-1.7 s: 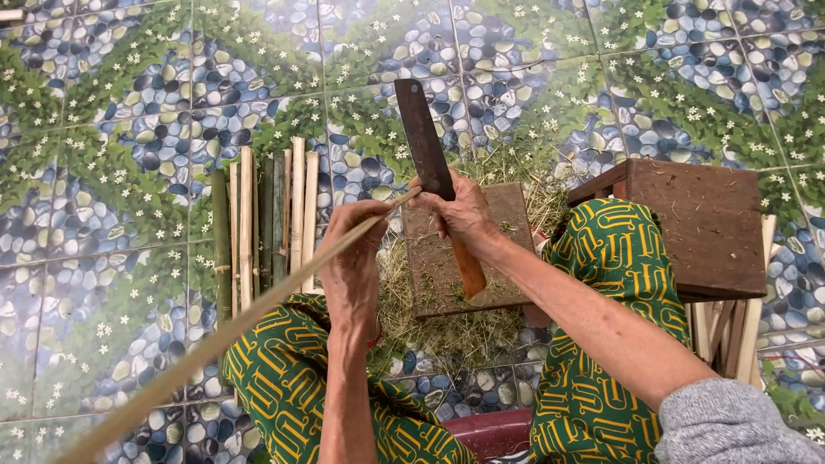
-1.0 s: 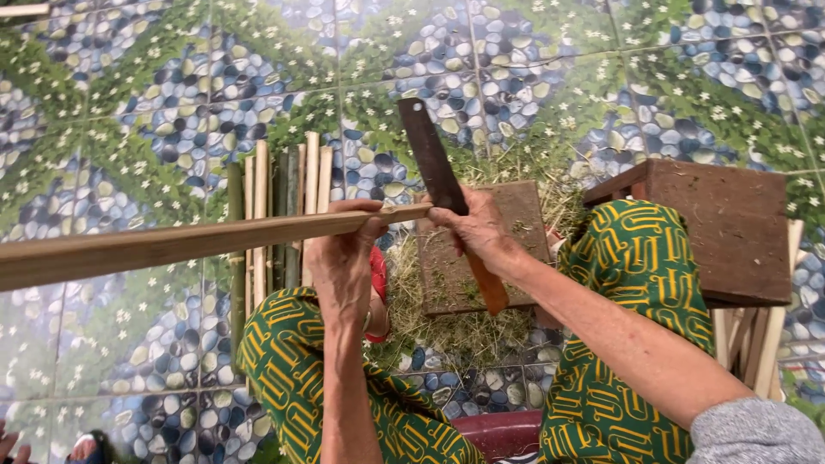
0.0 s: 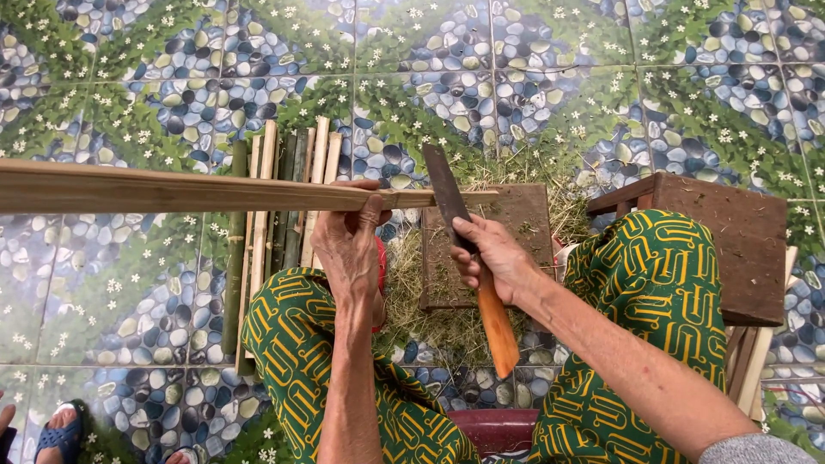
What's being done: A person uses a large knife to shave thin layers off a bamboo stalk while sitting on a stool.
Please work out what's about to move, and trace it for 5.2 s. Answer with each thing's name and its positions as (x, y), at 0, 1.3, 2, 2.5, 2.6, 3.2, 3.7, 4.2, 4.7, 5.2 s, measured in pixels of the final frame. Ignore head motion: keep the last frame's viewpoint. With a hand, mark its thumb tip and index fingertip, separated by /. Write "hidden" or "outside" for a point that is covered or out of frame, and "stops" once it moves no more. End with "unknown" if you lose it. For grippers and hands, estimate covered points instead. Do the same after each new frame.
long split bamboo strip: (251, 195) (243, 191) (239, 190) (235, 188) (235, 187) (235, 184) (237, 182) (234, 181) (228, 176) (226, 175)
large knife with wooden handle: (470, 259) (458, 271) (453, 272) (455, 265) (453, 266) (450, 270) (452, 265) (444, 267) stops
left hand: (378, 189)/(378, 183) (378, 192)/(373, 184) (360, 194)/(350, 182) (360, 193)/(351, 186) (359, 193)/(349, 186) (362, 191)/(350, 184) stops
right hand: (455, 222)/(455, 229) (440, 232)/(440, 240) (432, 231)/(430, 239) (438, 225)/(437, 234) (438, 227)/(434, 237) (436, 228)/(436, 239) (434, 224)/(427, 229) (424, 229)/(421, 242) stops

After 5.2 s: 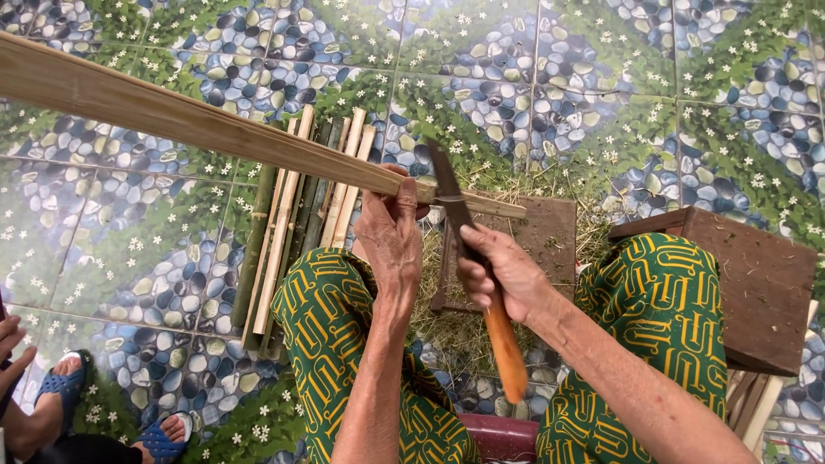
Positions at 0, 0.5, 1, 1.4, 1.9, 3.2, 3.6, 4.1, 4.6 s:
long split bamboo strip: (284, 151) (295, 133) (311, 129) (312, 130) (312, 129) (295, 124) stops
large knife with wooden handle: (477, 268) (496, 257) stops
right hand: (464, 229)/(454, 239) (483, 222)/(479, 230) stops

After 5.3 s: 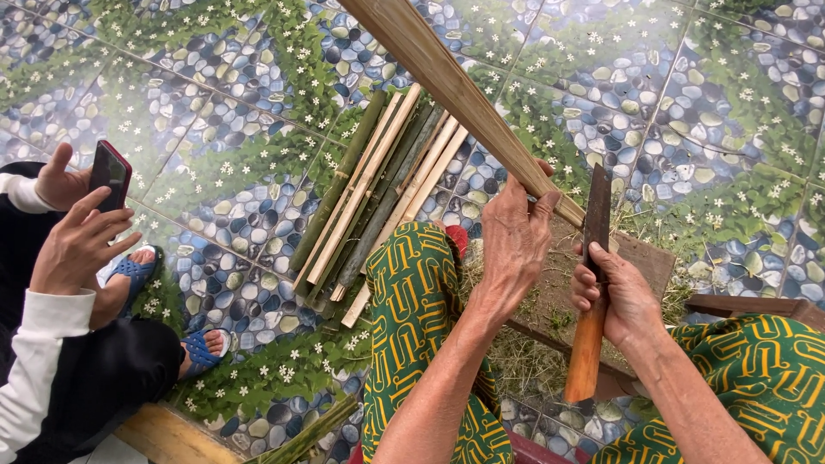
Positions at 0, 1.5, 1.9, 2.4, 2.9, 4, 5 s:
long split bamboo strip: (459, 94) (451, 133) (445, 133) (446, 133) (444, 128) stops
large knife with wooden handle: (592, 281) (586, 298) (581, 301) (572, 301) (583, 298) (580, 293) (578, 294)
right hand: (589, 243)/(576, 248) (589, 254)/(581, 260) (587, 259)/(582, 267) (575, 259)/(568, 269) (588, 258)/(578, 267) (585, 254)/(577, 263) (580, 251)/(573, 265)

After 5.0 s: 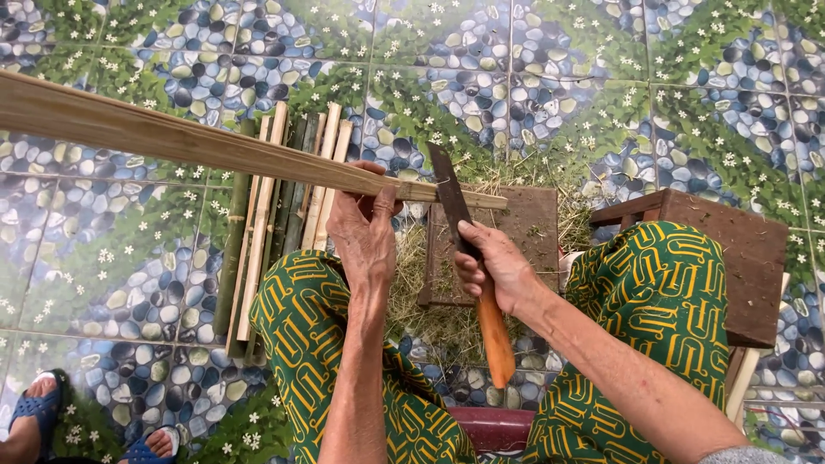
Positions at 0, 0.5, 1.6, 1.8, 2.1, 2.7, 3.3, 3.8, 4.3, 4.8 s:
long split bamboo strip: (262, 157) (263, 158) (274, 183) (277, 183) (286, 184) (294, 185) (290, 184) (294, 183) (287, 185) (296, 186)
large knife with wooden handle: (473, 264) (460, 269) (496, 257) (488, 266) (489, 273) (483, 277) (476, 278) (458, 287) (461, 276) (491, 270)
left hand: (390, 180)/(380, 170) (391, 181)/(381, 172) (400, 180)/(388, 184) (395, 179)/(381, 185) (397, 178)/(384, 185) (393, 177)/(380, 187) (394, 176)/(382, 187) (396, 175)/(384, 187) (391, 177)/(379, 188) (387, 173)/(374, 185)
right hand: (461, 225)/(460, 239) (446, 230)/(440, 241) (488, 216)/(492, 226) (480, 225)/(482, 236) (485, 233)/(476, 242) (473, 238)/(471, 248) (465, 234)/(465, 245) (444, 242)/(439, 258) (450, 240)/(442, 252) (486, 232)/(478, 245)

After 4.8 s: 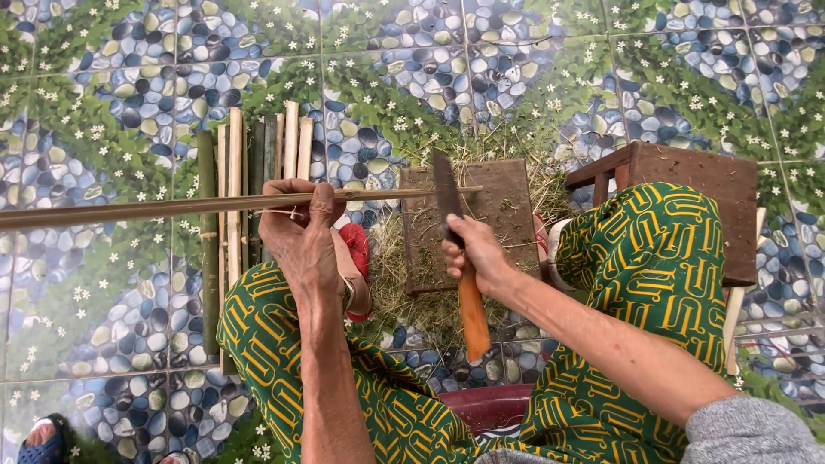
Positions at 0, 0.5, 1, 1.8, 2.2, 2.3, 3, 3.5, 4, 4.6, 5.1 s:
long split bamboo strip: (228, 204) (227, 204) (224, 204) (232, 203) (227, 204) (226, 206) (224, 210) (223, 211) (229, 220) (233, 219) (233, 212)
large knife with wooden handle: (460, 254) (442, 263) (437, 263) (426, 273) (418, 271) (433, 265) (441, 259) (452, 258) (464, 256) (467, 249) (474, 245)
left hand: (325, 174)/(316, 188) (325, 175)/(317, 188) (333, 177)/(315, 183) (337, 178)/(319, 186) (338, 178)/(320, 186) (332, 181)/(318, 182) (336, 183)/(318, 181) (338, 187)/(322, 184) (343, 196)/(331, 193) (343, 199)/(332, 195) (336, 190)/(319, 188)
right hand: (450, 216)/(445, 230) (428, 228)/(423, 243) (422, 230)/(421, 245) (413, 232)/(408, 245) (403, 234)/(396, 247) (417, 225)/(414, 240) (419, 221)/(419, 234) (431, 220)/(428, 231) (441, 220)/(440, 230) (450, 209)/(449, 219) (466, 208)/(467, 212)

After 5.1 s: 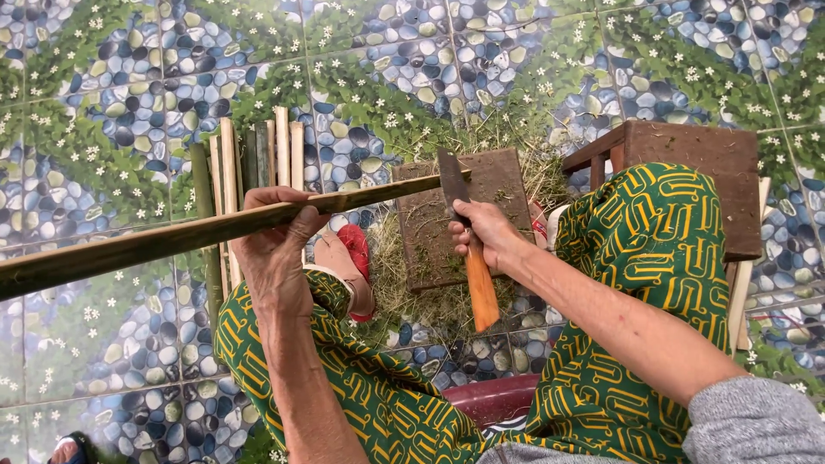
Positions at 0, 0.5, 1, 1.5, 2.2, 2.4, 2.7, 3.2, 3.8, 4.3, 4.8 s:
long split bamboo strip: (213, 229) (212, 229) (215, 231) (214, 236) (209, 232) (204, 231) (200, 229) (196, 228) (122, 238) (134, 210) (127, 210)
large knife with wooden handle: (468, 240) (450, 253) (459, 250) (455, 251) (424, 254) (426, 254) (428, 239) (426, 255) (434, 252) (438, 236) (438, 236)
right hand: (457, 203)/(458, 207) (427, 219)/(429, 231) (443, 214)/(442, 222) (425, 216)/(433, 229) (403, 218)/(406, 236) (400, 215)/(402, 231) (405, 216)/(403, 226) (398, 218)/(395, 233) (397, 221)/(396, 219) (411, 207)/(413, 219) (413, 211)/(411, 218)

